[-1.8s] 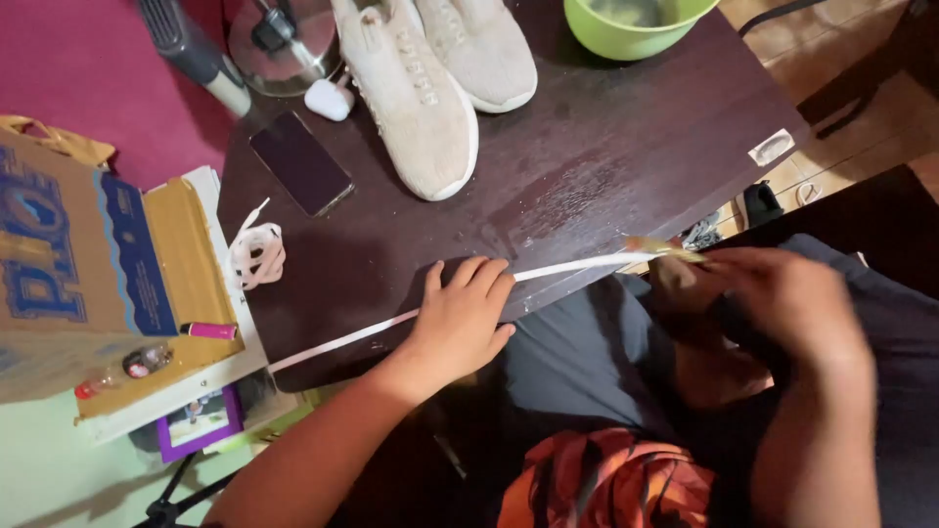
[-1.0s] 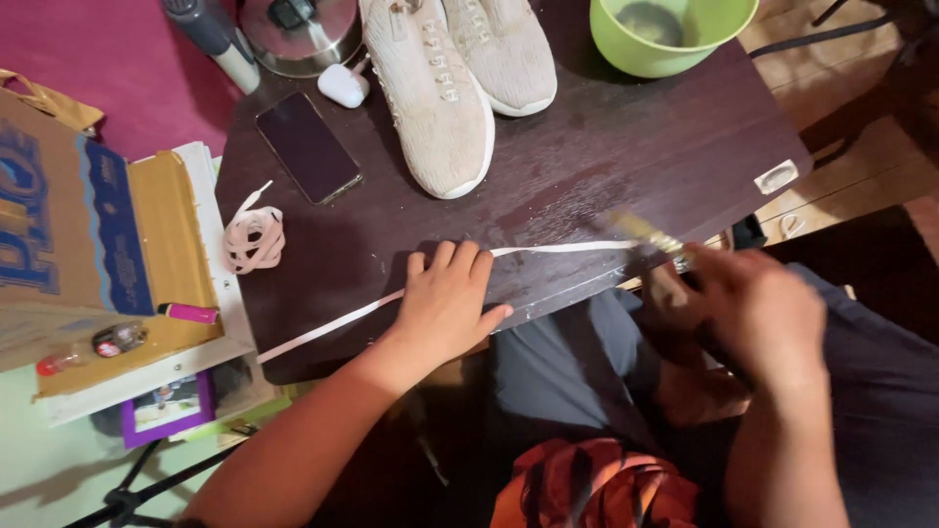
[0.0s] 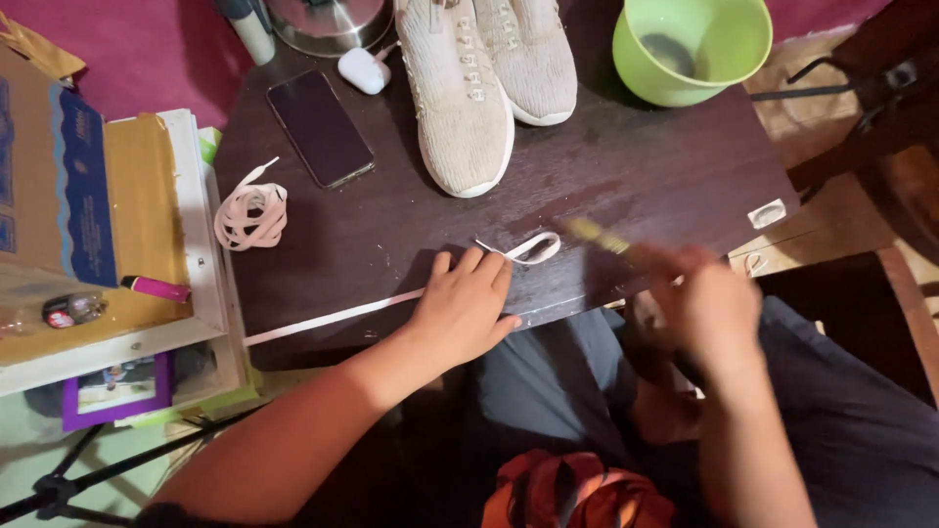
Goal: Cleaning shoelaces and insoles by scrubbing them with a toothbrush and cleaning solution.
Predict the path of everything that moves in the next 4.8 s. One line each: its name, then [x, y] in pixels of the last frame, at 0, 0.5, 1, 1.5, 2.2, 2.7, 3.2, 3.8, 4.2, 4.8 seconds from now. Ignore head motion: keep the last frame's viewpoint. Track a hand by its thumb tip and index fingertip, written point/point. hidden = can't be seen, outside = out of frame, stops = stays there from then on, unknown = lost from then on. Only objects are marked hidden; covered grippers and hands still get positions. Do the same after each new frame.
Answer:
yellow toothbrush: [612, 243] [571, 285] [559, 272] [569, 276] [654, 229] [585, 268] [606, 258] [638, 222] [627, 219] [586, 244]
left hand: [519, 322]/[502, 267] [520, 331]/[514, 271] [510, 336]/[515, 273] [511, 338]/[512, 287] stops
right hand: [655, 278]/[643, 251] [615, 309]/[606, 290] [600, 298]/[588, 279] [614, 298]/[606, 285] [696, 263]/[686, 240] [625, 285]/[614, 266] [655, 291]/[630, 265] [688, 248]/[665, 230] [668, 243]/[657, 225] [631, 261]/[614, 241]

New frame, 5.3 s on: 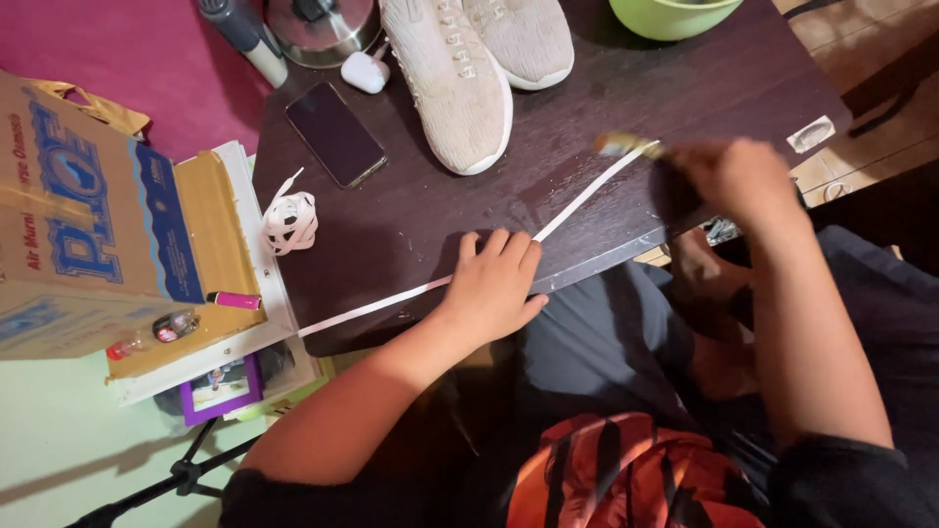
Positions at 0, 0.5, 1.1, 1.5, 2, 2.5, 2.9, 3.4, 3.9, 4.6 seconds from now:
yellow toothbrush: [646, 148] [642, 154] [656, 152] [587, 233] [605, 213] [650, 173] [652, 185] [644, 189] [597, 217] [662, 171]
long flat white shoelace: [446, 280] [446, 281] [448, 281] [455, 279] [461, 274] [460, 277] [456, 275] [460, 273] [475, 265] [474, 264]
left hand: [544, 299]/[527, 253] [545, 299]/[527, 253] [539, 306]/[538, 247] [548, 306]/[552, 251] [551, 310]/[554, 248] [545, 314]/[554, 250] [543, 315]/[556, 248] [543, 315]/[557, 248] [548, 325]/[559, 254] [543, 324]/[561, 250]
right hand: [683, 159]/[675, 153] [693, 161]/[671, 148] [699, 176]/[686, 154] [611, 231]/[599, 211] [641, 213]/[631, 201] [688, 185]/[682, 175] [694, 198]/[682, 184] [694, 203]/[672, 187] [639, 224]/[625, 209] [700, 183]/[693, 179]

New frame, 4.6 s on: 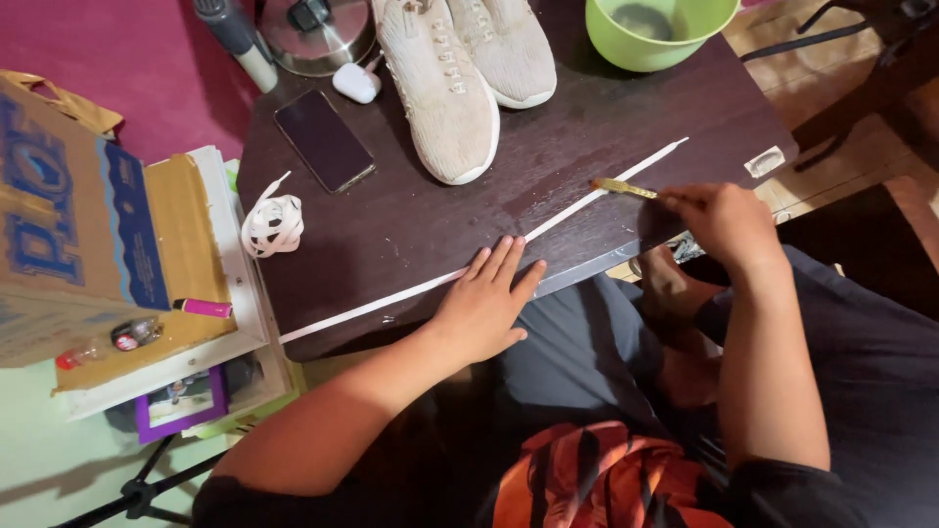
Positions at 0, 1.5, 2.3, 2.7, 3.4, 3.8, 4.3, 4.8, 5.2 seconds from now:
yellow toothbrush: [635, 191] [648, 187] [658, 172] [584, 216] [573, 214] [582, 208] [568, 219] [623, 173] [562, 229]
left hand: [524, 333]/[542, 261] [516, 298]/[543, 263] [515, 299]/[543, 264] [516, 295]/[544, 264] [519, 298]/[546, 263] [518, 300]/[546, 264] [525, 290]/[547, 262] [520, 300]/[545, 266] [519, 300]/[545, 266]
right hand: [670, 202]/[663, 199] [690, 209]/[679, 191] [685, 189]/[686, 186] [605, 217]/[615, 213] [611, 212]/[602, 206] [625, 209]/[614, 200] [601, 221]/[596, 213] [665, 185]/[648, 178] [601, 232]/[592, 220]

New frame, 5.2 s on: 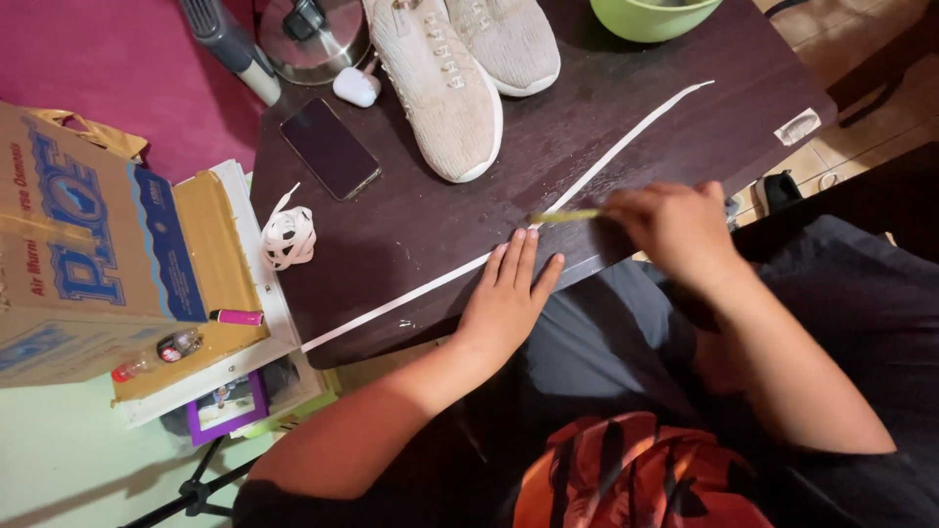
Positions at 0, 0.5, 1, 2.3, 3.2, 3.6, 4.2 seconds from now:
yellow toothbrush: [575, 216] [579, 213] [576, 215] [569, 223] [574, 218] [579, 215] [663, 162]
right hand: [616, 216]/[607, 203] [621, 214]/[613, 203] [617, 217]/[607, 208] [605, 221]/[601, 214] [614, 220]/[607, 212] [618, 212]/[614, 188] [701, 170]/[707, 168]

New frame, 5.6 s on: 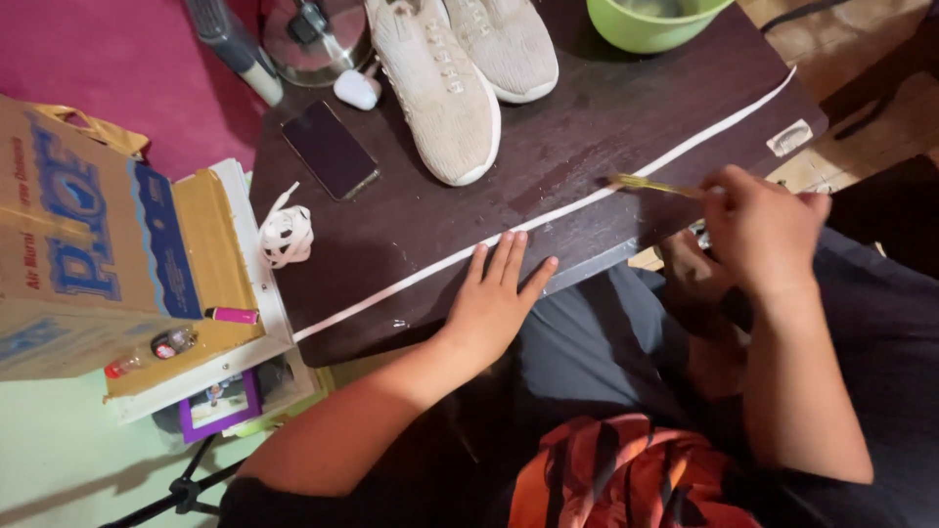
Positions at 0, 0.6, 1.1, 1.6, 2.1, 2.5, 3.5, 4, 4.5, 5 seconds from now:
yellow toothbrush: [662, 186] [648, 188] [615, 208] [598, 203] [602, 199] [704, 203] [640, 190] [663, 200] [595, 216] [654, 175]
left hand: [514, 302]/[553, 259] [519, 303]/[554, 261] [531, 289]/[558, 258] [527, 299]/[558, 258] stops
right hand: [718, 195]/[709, 193] [717, 209]/[689, 189] [666, 232]/[658, 209] [649, 216]/[634, 200] [666, 223]/[650, 209] [745, 210]/[738, 199] [717, 231]/[691, 202] [710, 206]/[703, 198] [643, 211]/[632, 207] [697, 186]/[690, 182]

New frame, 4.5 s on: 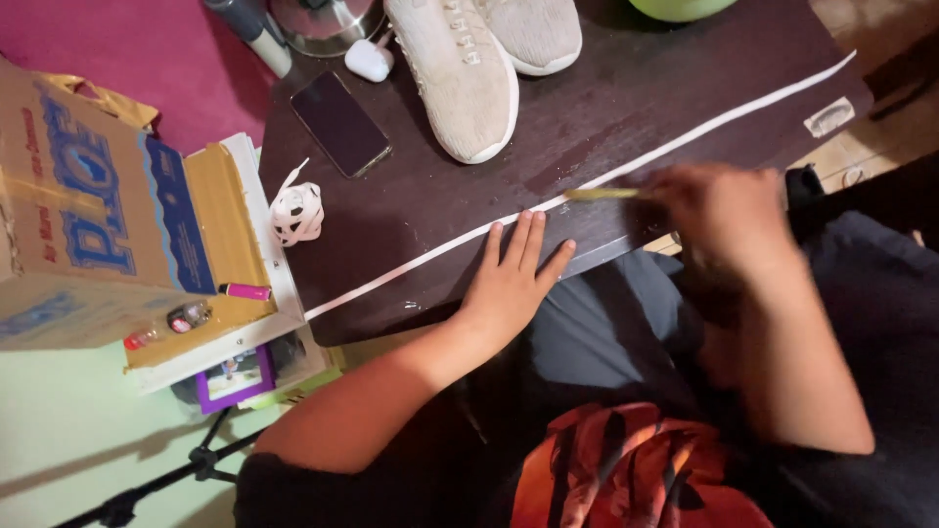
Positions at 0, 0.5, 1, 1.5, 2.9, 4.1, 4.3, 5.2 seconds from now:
yellow toothbrush: [610, 194] [675, 151] [696, 148] [685, 151] [639, 164] [581, 207] [627, 187] [675, 157]
left hand: [538, 282]/[572, 242] [536, 280]/[570, 240] [539, 280]/[572, 241] [542, 278]/[572, 239] [539, 277]/[571, 239] [520, 276]/[565, 224] stops
right hand: [662, 188]/[650, 184] [720, 163]/[713, 159] [769, 158]/[747, 154] [746, 156]/[734, 153] [697, 170]/[683, 165] [644, 221]/[637, 210] [667, 223]/[657, 206] [720, 186]/[709, 170]

